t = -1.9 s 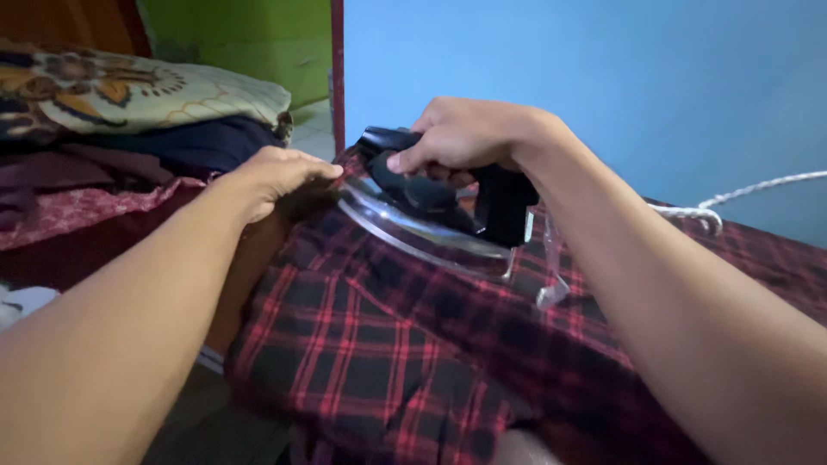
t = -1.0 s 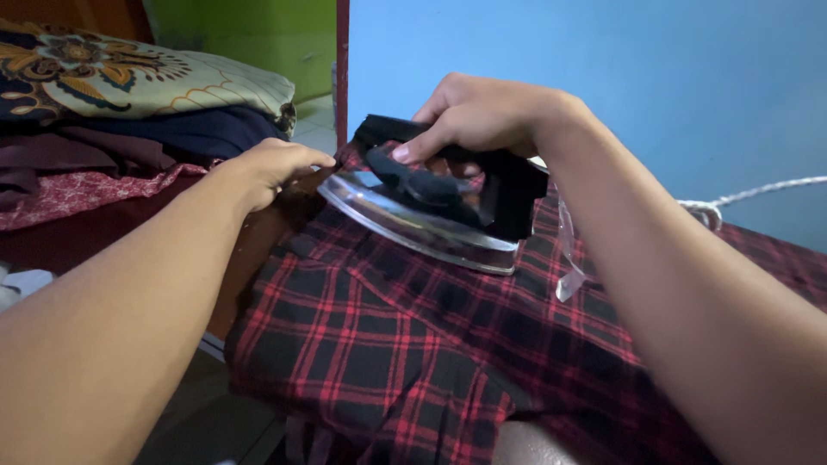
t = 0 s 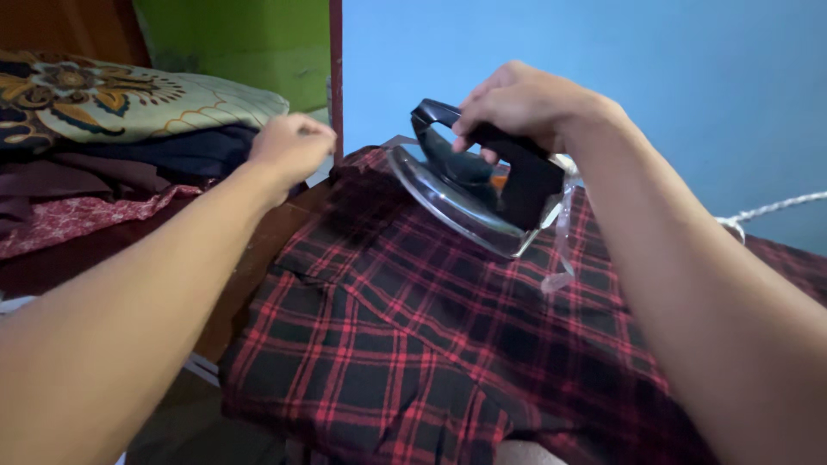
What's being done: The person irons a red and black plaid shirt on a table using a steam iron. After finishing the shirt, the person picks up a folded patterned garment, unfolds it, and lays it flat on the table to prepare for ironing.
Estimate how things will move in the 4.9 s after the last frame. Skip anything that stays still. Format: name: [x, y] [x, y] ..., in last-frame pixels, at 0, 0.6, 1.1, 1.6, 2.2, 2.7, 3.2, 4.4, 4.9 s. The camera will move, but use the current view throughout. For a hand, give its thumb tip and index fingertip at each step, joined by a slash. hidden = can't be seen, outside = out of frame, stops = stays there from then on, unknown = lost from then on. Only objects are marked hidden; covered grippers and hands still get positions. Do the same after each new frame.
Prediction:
black and chrome iron: [476, 187] [497, 184] [575, 188] [615, 191] [751, 221] [771, 227] [802, 234] [800, 246] [784, 234]
left hand: [329, 143]/[331, 139] [389, 161]/[366, 121] [434, 172]/[427, 153] [525, 182]/[495, 162] [529, 195]/[507, 177] [587, 216]/[553, 183] [583, 212]/[557, 184] [589, 204]/[554, 178] [601, 214]/[571, 187]
right hand: [458, 125]/[455, 133] [464, 118]/[468, 131] [554, 121]/[558, 140] [551, 131]/[563, 155] [663, 158]/[670, 173] [649, 166]/[654, 176] [682, 180]/[685, 190] [696, 186]/[701, 197] [695, 173]/[706, 175]

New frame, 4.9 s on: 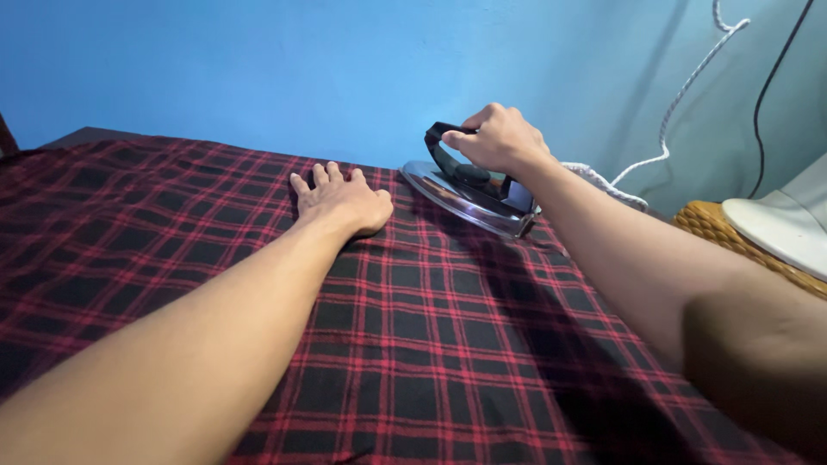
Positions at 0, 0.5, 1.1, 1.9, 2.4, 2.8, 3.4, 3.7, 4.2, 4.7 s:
black and chrome iron: [472, 189] [489, 189] [562, 206] [664, 236] [643, 235] stops
red and black plaid shirt: [339, 304] [339, 304] [339, 304] [362, 294] [331, 289] [303, 288] [214, 296] [46, 343] hidden hidden
left hand: [379, 193]/[352, 170] [409, 195]/[372, 165] [445, 212]/[415, 182] [411, 200]/[386, 173] [284, 170]/[260, 149] [224, 176]/[215, 168] [103, 145]/[113, 185] outside unknown
right hand: [446, 139]/[460, 140] [459, 141]/[476, 149] [525, 158]/[541, 168] [630, 189]/[654, 179] [423, 216]/[454, 193] [409, 204]/[426, 202] [272, 200]/[286, 207] outside unknown

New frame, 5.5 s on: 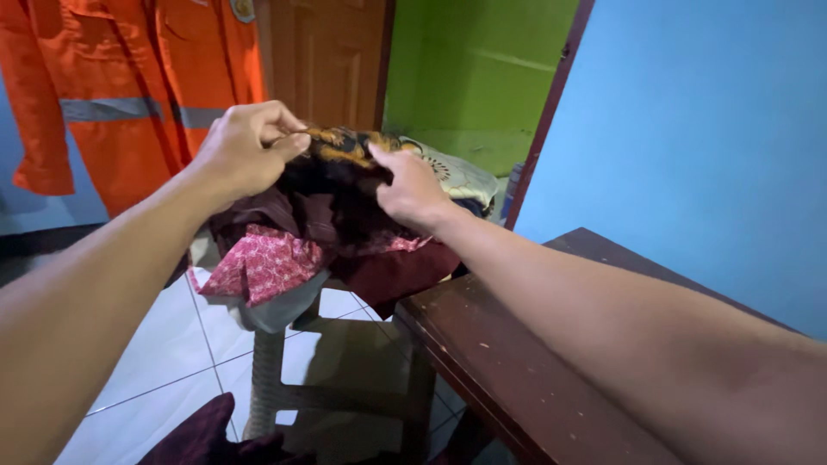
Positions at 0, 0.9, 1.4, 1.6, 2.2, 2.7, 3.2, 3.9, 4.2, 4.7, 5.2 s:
green and black batik shirt: [368, 158] [374, 207] [637, 323] [697, 353] [724, 398] [693, 427] outside outside outside outside outside
left hand: [304, 142]/[299, 137] [434, 222]/[415, 205] [679, 347]/[661, 323] [741, 379]/[742, 360] outside [804, 371]/[793, 360] [760, 370]/[718, 337] [770, 377]/[800, 356] [781, 350]/[754, 334] outside/[807, 362] [818, 340]/[761, 338]
right hand: [383, 183]/[379, 137] [553, 189]/[559, 218] [780, 387]/[803, 398] outside outside outside outside outside outside outside outside

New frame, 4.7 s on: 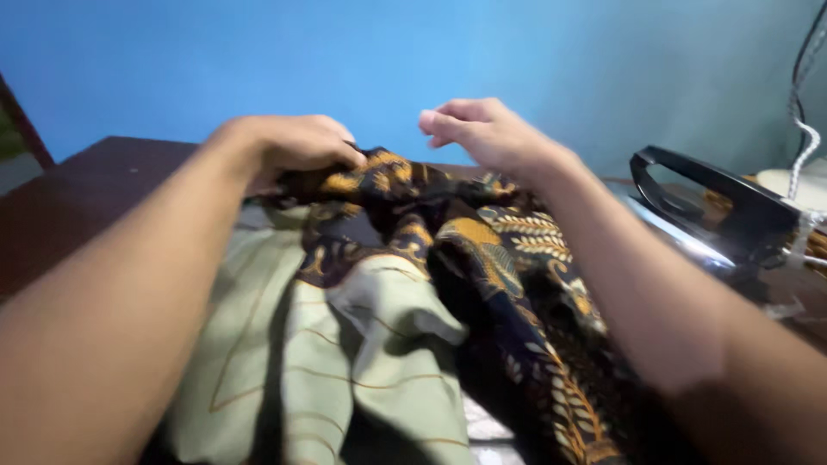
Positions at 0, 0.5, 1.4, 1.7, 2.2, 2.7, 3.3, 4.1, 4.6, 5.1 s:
green and black batik shirt: [407, 291] [412, 285] [402, 284] [407, 281] [402, 279] [391, 287] [372, 289] [369, 286] [366, 295] [375, 294]
left hand: [363, 163]/[362, 172] [352, 148]/[330, 167] [371, 142]/[385, 134] [345, 123]/[356, 147] [339, 138]/[348, 117] [348, 178]/[339, 167] [308, 130]/[307, 156] [279, 155]/[253, 148] [251, 143]/[242, 148] [246, 145]/[250, 179]
right hand: [426, 131]/[424, 138] [423, 160]/[427, 144] [415, 128]/[414, 141] [412, 162]/[416, 158] [450, 188]/[446, 187] [401, 158]/[392, 165] [380, 144]/[368, 138] [389, 131]/[386, 111] [370, 171]/[384, 183] [387, 167]/[394, 156]

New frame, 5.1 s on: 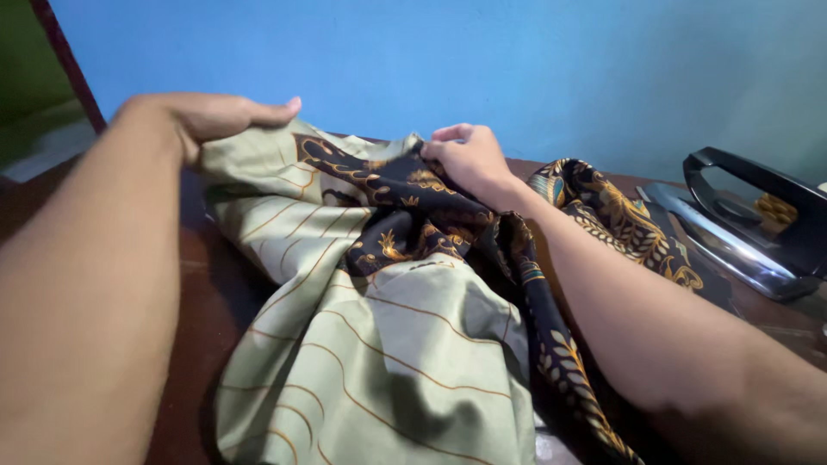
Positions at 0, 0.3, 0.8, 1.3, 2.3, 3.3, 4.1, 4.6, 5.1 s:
green and black batik shirt: [407, 278] [408, 272] [409, 278] [408, 284] [402, 280] [413, 272] [458, 273] [461, 262] [446, 55]
left hand: [299, 114]/[297, 151] [297, 100]/[293, 52] [314, 127]/[309, 152] [319, 118]/[322, 93] [247, 104]/[255, 69] [361, 94]/[361, 68] [367, 185]/[365, 162] [355, 224]/[350, 139] [321, 49]/[325, 24]
right hand: [431, 152]/[438, 141] [456, 144]/[449, 100] [438, 159]/[445, 150] [447, 151]/[428, 127] [435, 143]/[451, 146] [499, 132]/[500, 132] [551, 205]/[566, 195] [541, 264]/[521, 213] [578, 94]/[604, 80]

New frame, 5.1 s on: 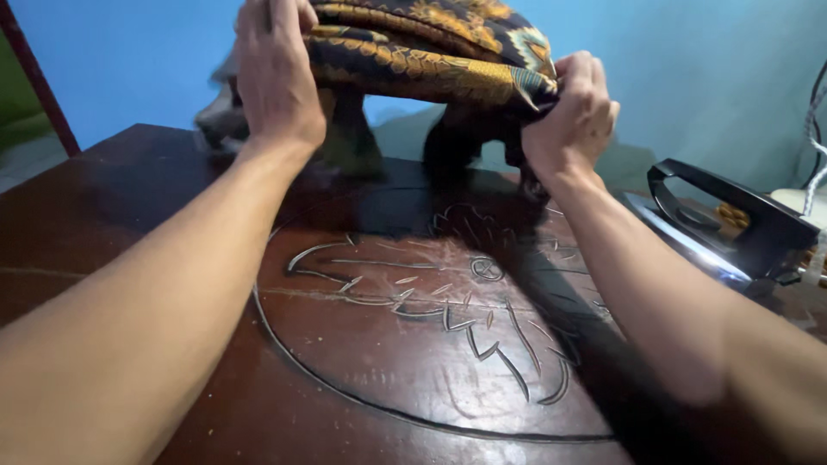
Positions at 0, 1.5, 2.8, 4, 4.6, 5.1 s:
green and black batik shirt: [413, 65] [440, 163] [405, 224] [384, 237] [372, 244] [366, 245]
left hand: [301, 58]/[303, 36] [324, 142]/[318, 113] [298, 173]/[285, 182] [246, 145]/[259, 121] [288, 161]/[267, 143] [189, 97]/[186, 112]
right hand: [533, 99]/[555, 86] [585, 198]/[593, 182] [494, 226]/[509, 209] [381, 191]/[392, 146] [376, 193]/[390, 179] [375, 186]/[386, 175]

